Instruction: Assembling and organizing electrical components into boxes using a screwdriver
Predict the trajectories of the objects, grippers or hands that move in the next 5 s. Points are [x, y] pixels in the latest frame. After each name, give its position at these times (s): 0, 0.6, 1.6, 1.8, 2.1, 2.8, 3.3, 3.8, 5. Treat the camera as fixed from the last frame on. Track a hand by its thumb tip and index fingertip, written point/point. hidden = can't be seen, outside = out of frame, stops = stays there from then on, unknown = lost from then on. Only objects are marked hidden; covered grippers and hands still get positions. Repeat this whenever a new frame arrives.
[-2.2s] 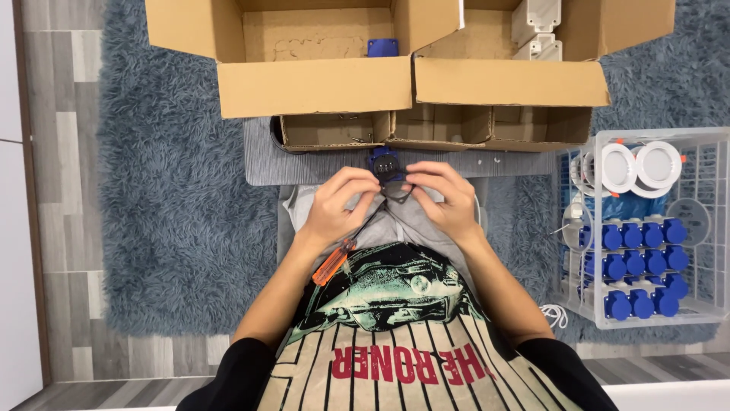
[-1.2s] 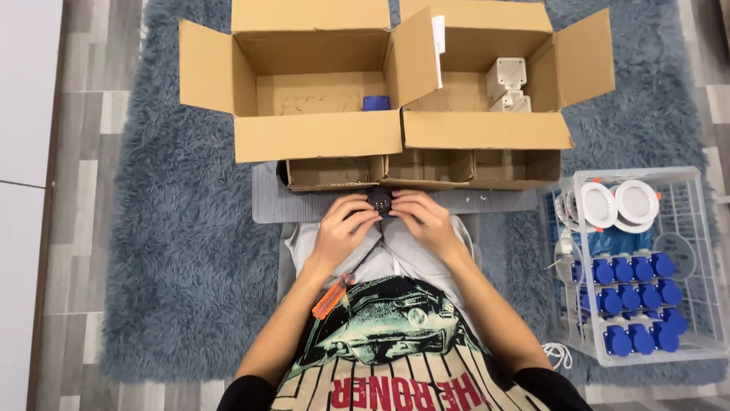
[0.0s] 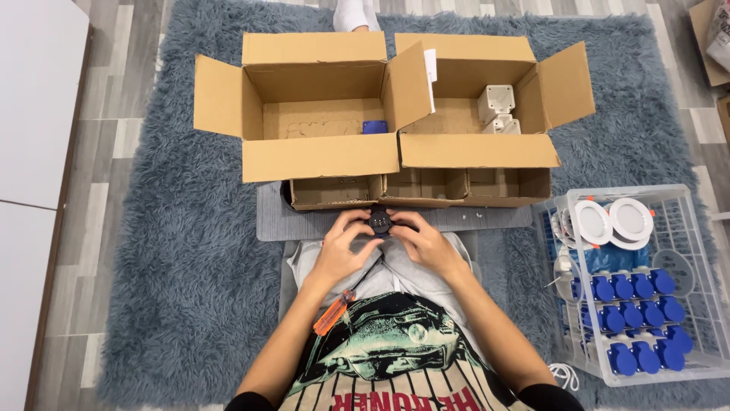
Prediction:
blue socket with black back: [379, 220] [381, 225] [387, 248] [382, 250] [374, 246] [361, 242] [353, 239] [385, 261] [353, 251]
white plastic socket housing: [496, 103] [496, 103] [496, 103] [496, 103] [496, 103] [481, 83] [408, 239] [395, 257] [370, 243]
left hand: [378, 239]/[370, 234] [379, 242]/[366, 218] [375, 245]/[376, 238] [370, 244]/[370, 244] [360, 236]/[361, 244] [358, 247]/[347, 233] [363, 260]/[345, 225] [391, 278]/[389, 250] [367, 249]/[364, 228]
right hand: [396, 232]/[391, 232] [401, 222]/[396, 214] [398, 241]/[393, 232] [392, 243]/[387, 234] [473, 111]/[474, 105] [487, 84]/[497, 81] [404, 266]/[412, 213] [386, 277]/[386, 239] [398, 187]/[413, 194]

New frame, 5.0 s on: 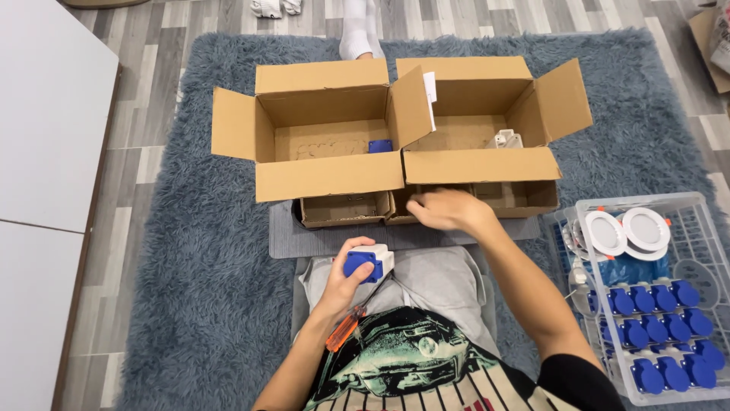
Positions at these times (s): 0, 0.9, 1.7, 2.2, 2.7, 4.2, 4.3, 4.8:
blue socket with black back: [362, 266] [374, 264] [393, 250] [392, 247] [372, 255] [388, 282] [401, 290] [421, 309]
white plastic socket housing: [379, 258] [390, 260] [408, 249] [408, 244] [391, 253] [391, 267] [404, 274] [420, 286]
left hand: [375, 264]/[372, 243] [387, 258]/[385, 243] [403, 244]/[399, 223] [400, 240]/[394, 226] [381, 244]/[386, 231] [406, 291]/[400, 261] [418, 297]/[412, 267] [438, 321]/[427, 276]
right hand: [404, 202]/[420, 209] [425, 199]/[435, 192] [398, 206]/[414, 191] [405, 210]/[408, 201] [418, 241]/[410, 230] [413, 257]/[402, 248] [431, 247]/[402, 248] [466, 229]/[429, 261]

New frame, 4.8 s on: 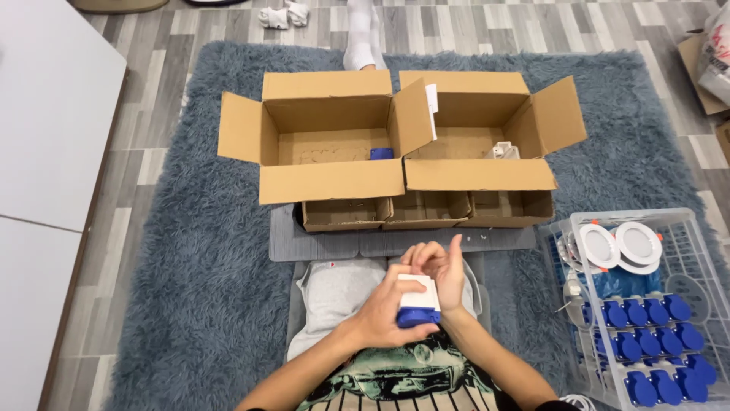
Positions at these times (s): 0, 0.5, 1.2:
blue socket with black back: [417, 316] [377, 280] [356, 273]
white plastic socket housing: [417, 292] [379, 261] [367, 261]
left hand: [434, 329]/[424, 283] [395, 282]/[379, 256] [370, 273]/[363, 248]
right hand: [463, 238]/[426, 269] [400, 274]/[398, 264] [387, 287]/[384, 290]

